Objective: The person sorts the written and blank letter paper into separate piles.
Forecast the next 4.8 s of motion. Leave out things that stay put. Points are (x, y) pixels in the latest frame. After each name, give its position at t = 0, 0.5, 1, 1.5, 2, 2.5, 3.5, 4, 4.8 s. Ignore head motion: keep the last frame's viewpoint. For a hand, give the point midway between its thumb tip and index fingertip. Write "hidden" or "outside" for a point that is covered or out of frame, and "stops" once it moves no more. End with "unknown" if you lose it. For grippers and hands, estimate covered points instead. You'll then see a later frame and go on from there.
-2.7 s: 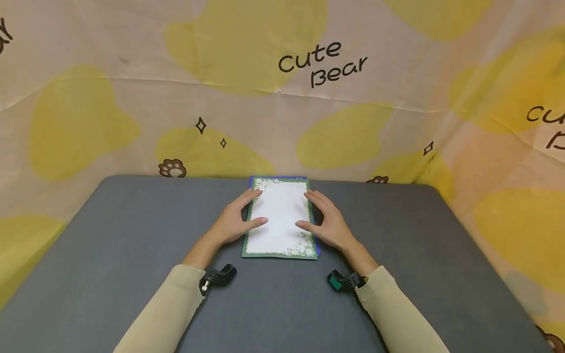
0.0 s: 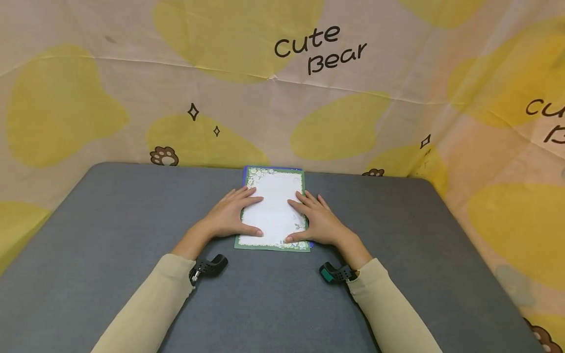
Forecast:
green-bordered letter paper: (275, 208) (275, 208) (275, 209) (274, 207) (275, 202) (274, 199) (277, 195) (277, 191) (281, 183)

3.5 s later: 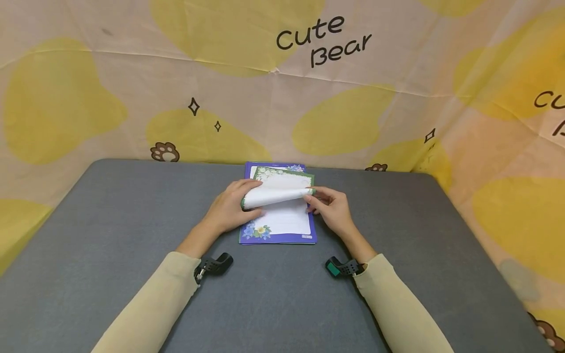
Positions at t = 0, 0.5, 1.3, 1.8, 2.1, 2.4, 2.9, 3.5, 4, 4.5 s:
green-bordered letter paper: (279, 191) (280, 187) (284, 179) (295, 171) (311, 168) (331, 162) (343, 168) (349, 185) (346, 196) (345, 203)
left hand: (258, 195) (249, 182) (255, 189) (262, 177) (279, 168) (298, 163) (311, 169) (319, 187) (318, 196) (317, 203)
right hand: (303, 194) (303, 194) (307, 190) (324, 175) (341, 165) (360, 161) (370, 164) (372, 174) (369, 183) (365, 191)

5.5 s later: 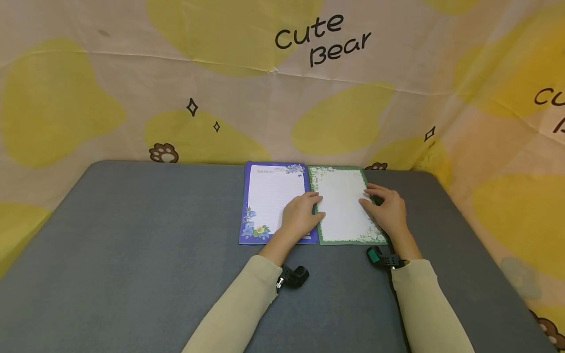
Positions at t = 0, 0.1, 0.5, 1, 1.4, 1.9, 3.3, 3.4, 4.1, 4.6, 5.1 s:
blue-bordered letter paper with writing: (275, 202) (275, 202) (275, 202) (275, 202) (275, 202) (275, 202) (283, 207) (282, 208) (285, 209) (284, 207) (289, 203)
left hand: (321, 204) (322, 206) (322, 207) (322, 202) (294, 193) (260, 191) (265, 203) (266, 204) (268, 207) (269, 205) (274, 199)
right hand: (360, 196) (358, 196) (349, 199) (348, 198) unknown

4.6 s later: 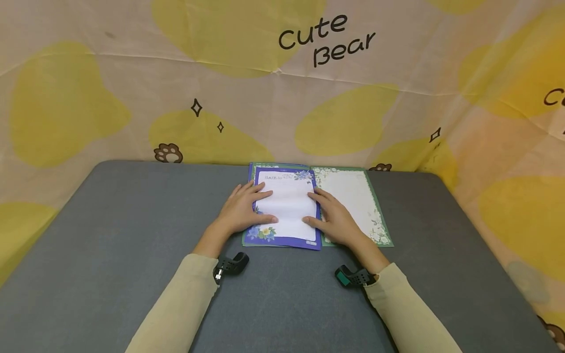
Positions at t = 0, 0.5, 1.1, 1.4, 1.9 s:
blue-bordered letter paper with writing: (285, 207) (291, 203) (297, 197) (296, 193) (289, 180)
left hand: (271, 205) (276, 200) (269, 183) (268, 184) (258, 172)
right hand: (303, 206) (314, 189) (321, 184) (321, 182) (315, 171)

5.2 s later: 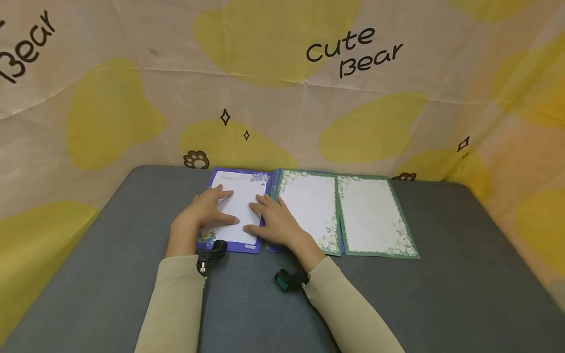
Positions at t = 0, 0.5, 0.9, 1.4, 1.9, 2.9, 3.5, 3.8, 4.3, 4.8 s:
green-bordered letter paper: (305, 210) (305, 210) (305, 210) (310, 214) (311, 211) (318, 205) (325, 203) (336, 198) (370, 197) (383, 205)
left hand: (231, 205) (240, 200) (272, 197) (292, 214) (290, 211) (288, 195) (293, 193) (306, 191) (337, 191) (350, 199)
right hand: (243, 215) (293, 203) (316, 209) (314, 213) (315, 212) (330, 195) (339, 191) (353, 185) (392, 180) (403, 189)

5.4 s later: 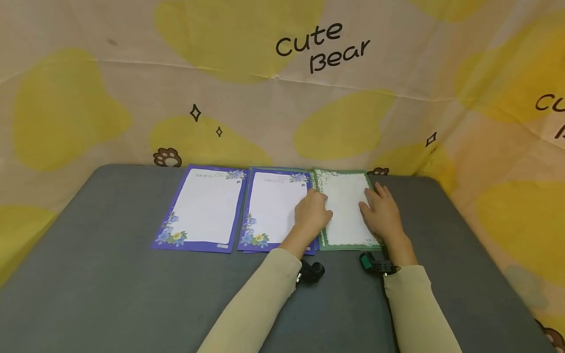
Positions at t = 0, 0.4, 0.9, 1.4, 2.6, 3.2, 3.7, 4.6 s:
left hand: (325, 205) (324, 200) (274, 195) (257, 199) (259, 207) (260, 207) (260, 205) (262, 190)

